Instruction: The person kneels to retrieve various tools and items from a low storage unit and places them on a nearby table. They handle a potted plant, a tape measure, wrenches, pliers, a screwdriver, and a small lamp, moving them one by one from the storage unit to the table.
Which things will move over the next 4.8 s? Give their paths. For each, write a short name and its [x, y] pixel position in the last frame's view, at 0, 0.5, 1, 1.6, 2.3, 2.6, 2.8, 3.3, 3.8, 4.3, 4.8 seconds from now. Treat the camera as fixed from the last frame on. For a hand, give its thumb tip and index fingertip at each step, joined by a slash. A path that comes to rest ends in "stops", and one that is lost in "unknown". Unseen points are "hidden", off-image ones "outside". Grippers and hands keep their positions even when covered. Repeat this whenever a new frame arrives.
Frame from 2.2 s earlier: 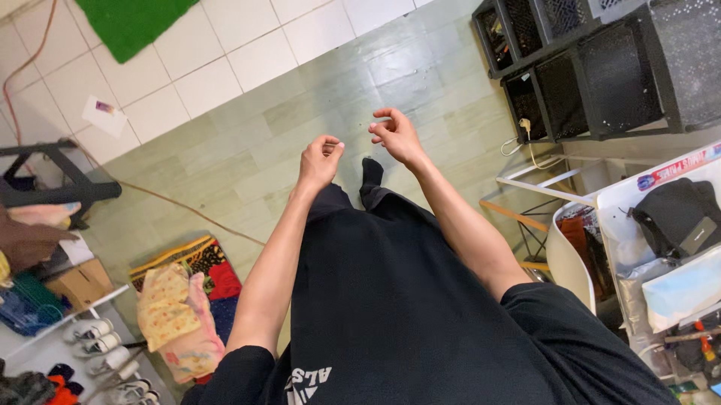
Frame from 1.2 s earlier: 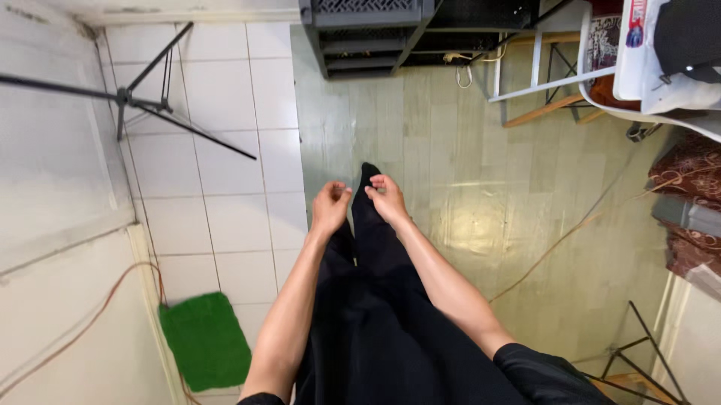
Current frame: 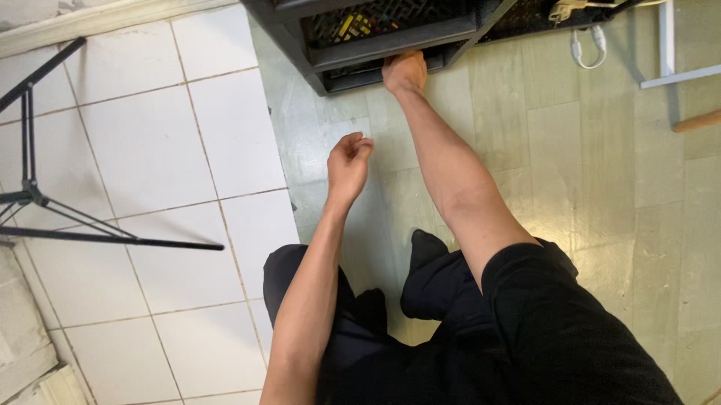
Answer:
double-ended screwdriver shaft with red collar: hidden [354, 129] [344, 150] [350, 137] [395, 275] outside outside outside outside outside outside
silver metal socket tube: hidden hidden hidden [372, 72] [441, 286] outside outside outside outside outside outside
left hand: [367, 142]/[362, 132] [334, 108]/[348, 109] [333, 141]/[340, 131] [353, 139]/[345, 125] [402, 298]/[396, 264] outside outside outside outside outside outside
right hand: [385, 54]/[395, 56] [393, 147]/[394, 151] [388, 56]/[392, 46] [376, 85]/[372, 91] [450, 312]/[457, 295] outside outside outside outside outside outside

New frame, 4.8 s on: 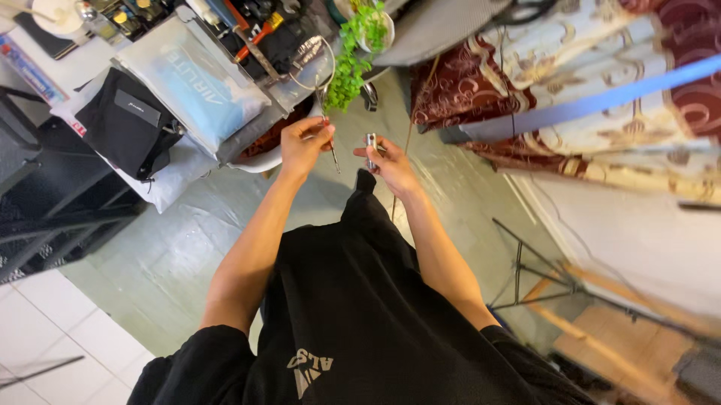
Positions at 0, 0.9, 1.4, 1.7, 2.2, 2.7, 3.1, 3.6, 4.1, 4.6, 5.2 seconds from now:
double-ended screwdriver shaft with red collar: [330, 141] [278, 6] [302, 35] [294, 27] [294, 27] [294, 27] [294, 27] hidden hidden hidden hidden
silver metal socket tube: [371, 151] [347, 59] hidden hidden hidden hidden hidden hidden hidden hidden hidden
left hand: [331, 127]/[329, 122] [283, 9]/[276, 3] [288, 34]/[282, 47] [289, 39]/[283, 53] [285, 71]/[282, 73] [303, 162]/[300, 165] [296, 282]/[296, 281] outside outside outside outside
right hand: [370, 148]/[365, 143] [345, 62]/[341, 57] [308, 42]/[312, 37] [309, 34]/[305, 33] [297, 43]/[299, 49] [300, 86]/[302, 97] [286, 233]/[287, 239] [257, 371]/[264, 372] outside outside [98, 397]/[100, 395]

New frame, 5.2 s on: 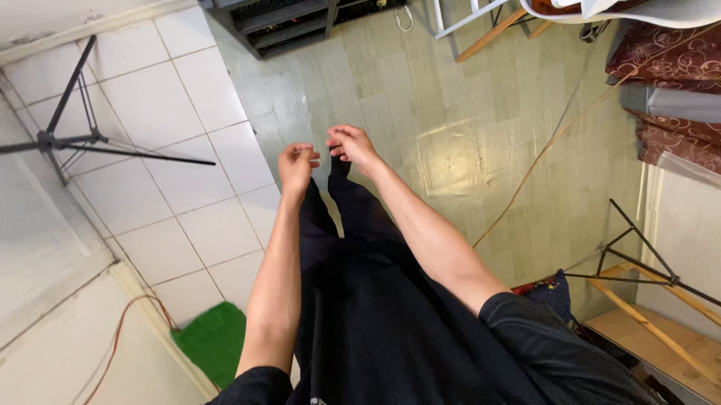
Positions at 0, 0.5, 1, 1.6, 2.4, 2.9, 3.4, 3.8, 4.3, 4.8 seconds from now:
yellow tape measure: hidden hidden hidden hidden [284, 113] [282, 120] [290, 166] [288, 187] [404, 174] [535, 175]
double-ended screwdriver shaft with orange collar: hidden hidden hidden hidden hidden [298, 88] [332, 135] [340, 194] [444, 196] [582, 207]
left hand: [309, 147]/[310, 146] [287, 122]/[287, 121] [277, 111]/[278, 109] [283, 109]/[286, 112] [285, 103]/[284, 105] [286, 110]/[283, 113] [291, 153]/[293, 159] [290, 174]/[289, 177] [420, 169]/[412, 167] [567, 174]/[553, 169]
right hand: [333, 132]/[329, 132] [301, 105]/[300, 105] [292, 74]/[300, 66] [298, 67]/[296, 65] [317, 68]/[320, 65] [307, 87]/[300, 85] [330, 142]/[332, 140] [337, 200]/[336, 190] [429, 198]/[434, 188] [559, 207]/[564, 198]

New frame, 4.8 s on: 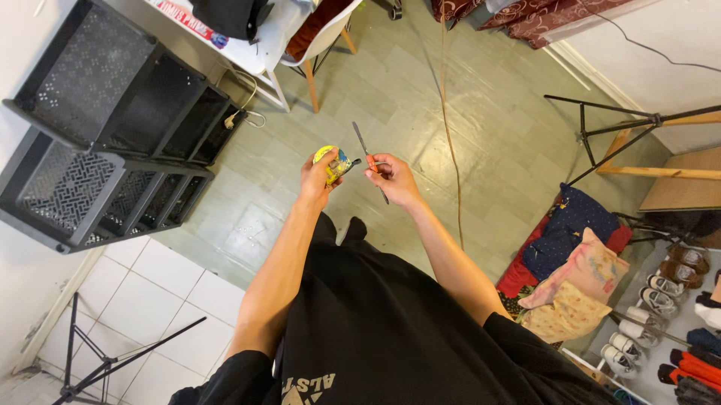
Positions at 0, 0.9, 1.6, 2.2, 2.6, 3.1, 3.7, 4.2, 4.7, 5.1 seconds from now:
yellow tape measure: [331, 163] outside outside outside outside outside outside hidden hidden hidden
double-ended screwdriver shaft with orange collar: [371, 162] outside outside outside outside hidden hidden hidden hidden hidden
left hand: [332, 149]/[331, 150] outside outside outside outside [349, 145]/[340, 157] [324, 300]/[323, 305] [266, 327]/[265, 330] [230, 307]/[228, 305] [236, 274]/[234, 271]
right hand: [367, 172]/[368, 160] outside outside outside outside [346, 112]/[326, 108] [307, 276]/[290, 278] [253, 311]/[238, 308] [240, 284]/[237, 275] [250, 254]/[247, 251]

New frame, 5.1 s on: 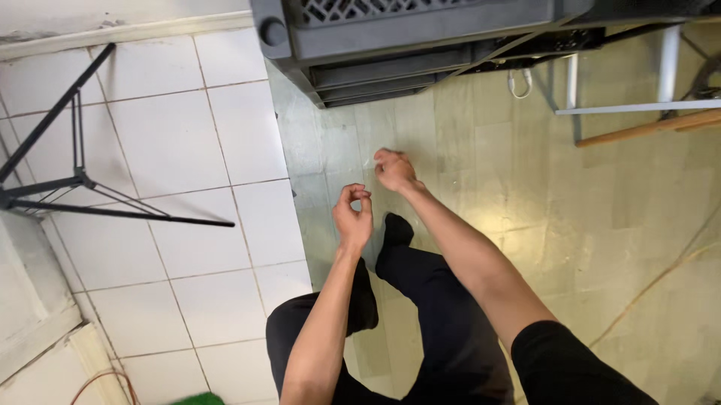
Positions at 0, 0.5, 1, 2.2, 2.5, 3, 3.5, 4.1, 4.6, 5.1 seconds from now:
pair of silver wrenches: hidden hidden hidden [374, 136] [403, 232] [558, 298] outside outside outside outside
left hand: [362, 193]/[362, 185] [367, 141]/[365, 136] [355, 141]/[354, 137] [382, 156]/[378, 155] [412, 239]/[414, 238] [571, 304]/[558, 316] outside outside outside outside
right hand: [379, 166]/[376, 158] [363, 92]/[371, 79] [352, 101]/[360, 90] [386, 144]/[387, 148] [417, 245]/[413, 251] [571, 325]/[548, 322] outside outside outside outside

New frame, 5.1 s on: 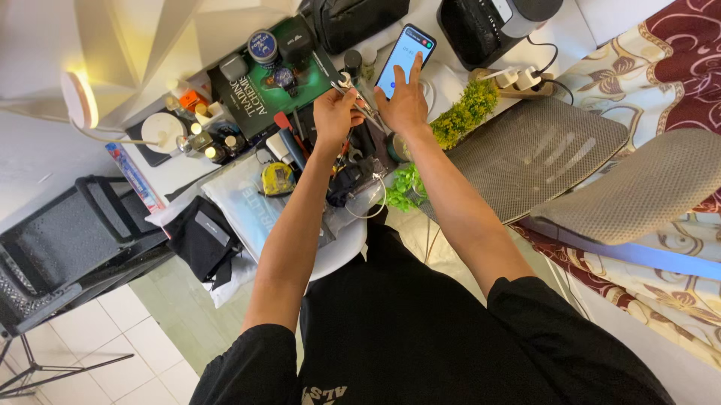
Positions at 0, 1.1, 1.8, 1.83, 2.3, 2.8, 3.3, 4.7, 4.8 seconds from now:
pair of silver wrenches: [360, 104] [331, 123] [318, 142] [318, 141] [330, 178] [330, 178] hidden hidden hidden
left hand: [352, 88]/[357, 95] [325, 108]/[329, 116] [316, 146]/[303, 147] [317, 147]/[303, 147] [315, 195]/[306, 198] [287, 357]/[284, 356] outside outside outside
right hand: [379, 91]/[397, 65] [342, 120]/[344, 115] [327, 144]/[328, 136] [327, 144]/[328, 136] [318, 164]/[317, 159] [292, 345]/[285, 337] outside [165, 401]/[167, 391] [163, 392]/[165, 383]

